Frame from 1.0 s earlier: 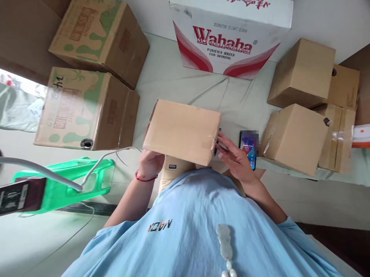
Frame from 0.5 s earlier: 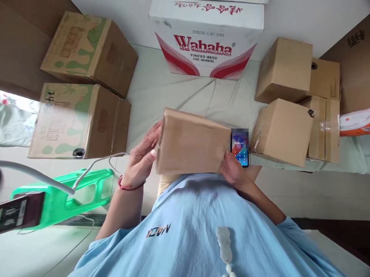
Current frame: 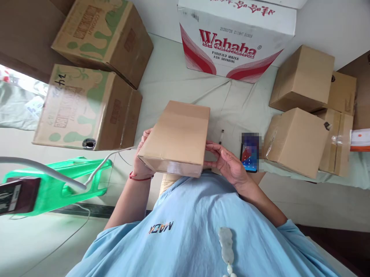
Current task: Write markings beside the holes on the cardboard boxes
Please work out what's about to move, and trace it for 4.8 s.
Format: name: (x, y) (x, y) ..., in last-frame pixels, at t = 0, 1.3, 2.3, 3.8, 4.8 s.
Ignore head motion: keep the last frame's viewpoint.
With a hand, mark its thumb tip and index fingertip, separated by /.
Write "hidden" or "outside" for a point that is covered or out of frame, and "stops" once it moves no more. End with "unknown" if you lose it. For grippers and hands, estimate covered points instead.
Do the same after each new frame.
small brown cardboard box with a hole in its taped side: (176, 138) (201, 145) (198, 138) (206, 125) (193, 143)
gel pen with a black grip: (221, 138) hidden (241, 120) (248, 142) (215, 172)
left hand: (143, 135)/(155, 134) (183, 140)/(185, 141) (180, 161)/(174, 158) (187, 148)/(185, 134) (166, 146)/(183, 149)
right hand: (220, 151)/(208, 149) (229, 142)/(230, 144) (222, 127)/(228, 125) (235, 144)/(238, 141) (202, 178)/(189, 179)

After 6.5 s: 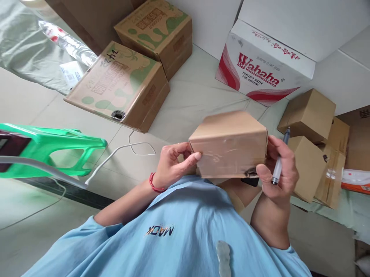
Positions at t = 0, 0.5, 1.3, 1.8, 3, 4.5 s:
small brown cardboard box with a hole in its taped side: (229, 145) (218, 151) (225, 146) stops
gel pen with a black grip: (280, 158) (271, 165) (325, 188) (300, 181) (284, 177) (278, 166)
black smartphone: (250, 181) (250, 181) (250, 181) (250, 181) (250, 181) (253, 165)
left hand: (203, 154)/(192, 163) (194, 134)/(191, 136) (231, 169)/(236, 169) (228, 168)/(233, 170) (226, 169)/(231, 170) (224, 173)/(231, 169)
right hand: (254, 168)/(272, 138) (248, 167)/(256, 147) (294, 179)/(292, 173) (254, 170)/(251, 168) (247, 169)/(244, 173) (252, 163)/(263, 159)

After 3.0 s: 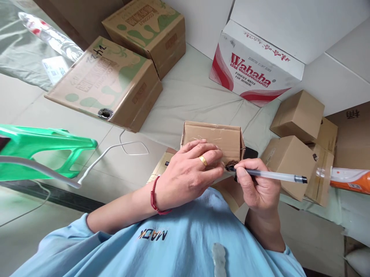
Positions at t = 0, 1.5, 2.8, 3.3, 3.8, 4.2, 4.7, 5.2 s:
small brown cardboard box with a hole in its taped side: (213, 145) (217, 148) (240, 106) (252, 84) (254, 79) stops
gel pen with a black grip: (269, 175) (269, 165) (233, 157) stops
black smartphone: (250, 155) (246, 165) (246, 170) (246, 168) (246, 167) (256, 157) (259, 123) (256, 120)
left hand: (217, 169)/(222, 170) (214, 173)/(221, 168) (215, 132)/(218, 103) (234, 104)/(233, 95) (253, 89)/(261, 75) (240, 99)/(247, 100) (241, 103)/(248, 103) (242, 104)/(246, 105)
right hand: (237, 169)/(234, 173) (245, 163)/(256, 159) (237, 175)/(254, 172) (235, 174)/(254, 170) (237, 174)/(253, 170) (244, 165)/(263, 158) (240, 133)/(270, 128) (233, 130)/(266, 125)

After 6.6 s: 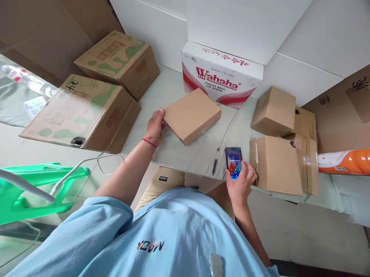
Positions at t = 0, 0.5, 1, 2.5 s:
small brown cardboard box with a hole in its taped side: (192, 116) (185, 116) (149, 88) (149, 88)
left hand: (164, 109)/(166, 111) (162, 122)/(161, 127) (131, 124)/(131, 123) (198, 139)/(196, 134)
right hand: (227, 169)/(238, 161) (187, 132)/(196, 124) (174, 143)/(175, 144) (307, 189)/(308, 188)

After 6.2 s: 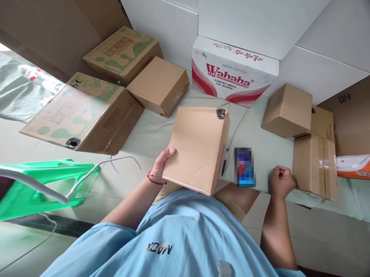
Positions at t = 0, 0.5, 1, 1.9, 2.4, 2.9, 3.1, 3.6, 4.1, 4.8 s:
small brown cardboard box with a corner hole in its broad face: (197, 150) (206, 143) (203, 148) (199, 165) (174, 142) (181, 152) (184, 155) (193, 164) (192, 159) (195, 162)
gel pen with a black grip: (225, 162) (225, 162) (225, 162) (225, 162) (225, 162) (225, 162) (224, 161) (251, 170) (251, 167) (216, 141)
left hand: (175, 149)/(183, 141) (188, 177)/(166, 134) (190, 174)/(181, 134) (190, 183)/(209, 170) (156, 141)/(160, 139) unknown
right hand: (277, 169)/(277, 167) (277, 169)/(276, 167) (277, 169)/(276, 167) (276, 169)/(276, 167) (277, 169)/(276, 167) (226, 166)/(228, 167) (223, 166)/(226, 168) (245, 160)/(247, 163) (243, 152)/(246, 156) (222, 135)/(224, 140)

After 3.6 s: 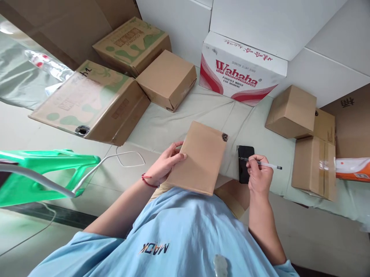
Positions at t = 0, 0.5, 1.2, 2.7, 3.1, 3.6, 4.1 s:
gel pen with a black grip: (261, 163) (262, 159) (219, 128) (219, 129) (218, 130) (219, 128) (223, 127)
left hand: (189, 154)/(188, 143) (216, 165)/(220, 149) (221, 166)/(223, 149) unknown
right hand: (250, 157)/(251, 160) (250, 148)/(252, 153) (230, 132)/(230, 136) (233, 137)/(232, 142) (232, 137)/(232, 142) (230, 133)/(231, 139) (232, 128)/(233, 135)

